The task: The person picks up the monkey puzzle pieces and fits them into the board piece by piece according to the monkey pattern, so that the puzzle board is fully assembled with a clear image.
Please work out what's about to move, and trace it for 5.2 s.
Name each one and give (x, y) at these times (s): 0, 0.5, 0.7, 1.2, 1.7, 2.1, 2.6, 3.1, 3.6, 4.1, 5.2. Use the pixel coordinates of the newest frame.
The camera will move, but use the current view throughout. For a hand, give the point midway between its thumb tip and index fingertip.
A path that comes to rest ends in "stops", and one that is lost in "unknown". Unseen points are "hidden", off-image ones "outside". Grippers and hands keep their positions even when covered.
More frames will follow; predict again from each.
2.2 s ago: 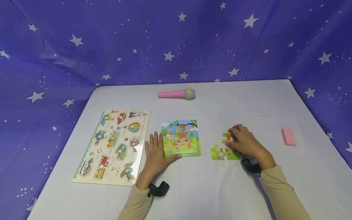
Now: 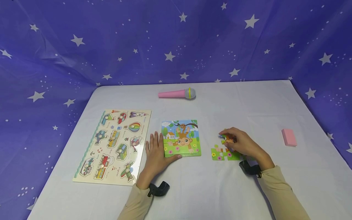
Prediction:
jigsaw piece with monkey body: (226, 139) (226, 139) (226, 139) (209, 139) (185, 134) (181, 134) (181, 135) stops
right hand: (222, 140) (222, 140) (222, 140) (204, 139) (181, 135) (176, 134) (177, 134) (179, 135) (177, 146) (177, 145) (229, 134)

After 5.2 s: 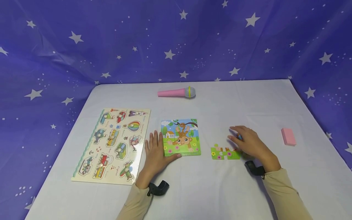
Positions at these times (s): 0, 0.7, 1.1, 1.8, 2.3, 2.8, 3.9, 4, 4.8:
jigsaw edge piece with monkey eye and sky: (243, 138) (243, 138) (243, 138) (244, 138) (244, 137) (244, 139) (233, 141) (228, 141) (190, 133)
right hand: (229, 133) (245, 136) (244, 138) (245, 137) (246, 135) (239, 139) (227, 142) (222, 142) (186, 133)

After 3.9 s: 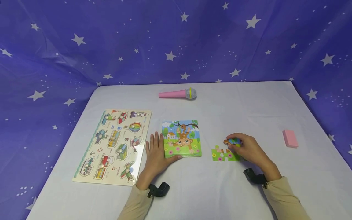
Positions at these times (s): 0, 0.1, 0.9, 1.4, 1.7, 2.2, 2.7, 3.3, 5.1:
jigsaw edge piece with monkey eye and sky: (234, 142) (229, 142) (190, 134) (190, 135) (190, 136) (191, 137) stops
right hand: (228, 143) (223, 143) (187, 134) (187, 136) (186, 137) (184, 143) (185, 153) unknown

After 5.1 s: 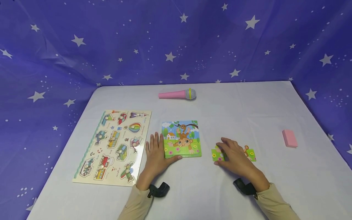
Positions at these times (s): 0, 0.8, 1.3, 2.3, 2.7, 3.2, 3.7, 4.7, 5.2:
green jigsaw corner with yellow flower: (217, 155) (218, 154) (218, 154) (217, 155) (214, 154) (186, 144) (171, 143) (169, 147) (169, 148)
right hand: (216, 154) (217, 154) (217, 153) (214, 154) (211, 152) (183, 141) (167, 137) (167, 146) (167, 147)

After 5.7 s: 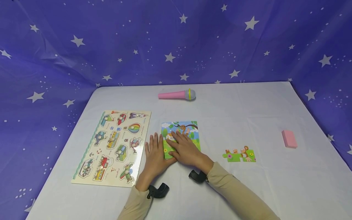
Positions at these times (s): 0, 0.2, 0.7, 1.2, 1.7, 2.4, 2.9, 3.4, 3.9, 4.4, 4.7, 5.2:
green jigsaw piece with pink flower: (233, 157) (233, 157) (233, 157) (233, 157) (233, 157) (233, 156) (233, 156) (234, 157) (232, 157) (232, 158) (227, 156) (205, 149)
right hand: (167, 147) (167, 146) (181, 141) (218, 143) (231, 150) (233, 157) (234, 157) (235, 156) (230, 156) (228, 160) (227, 156) (204, 149)

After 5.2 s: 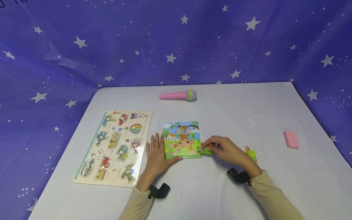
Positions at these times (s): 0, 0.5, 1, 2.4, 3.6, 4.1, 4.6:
green jigsaw piece with pink flower: (206, 149) (185, 146) (181, 148) (182, 150) stops
right hand: (205, 149) (183, 144) (180, 145) (181, 158) (209, 153) (249, 150) (249, 157)

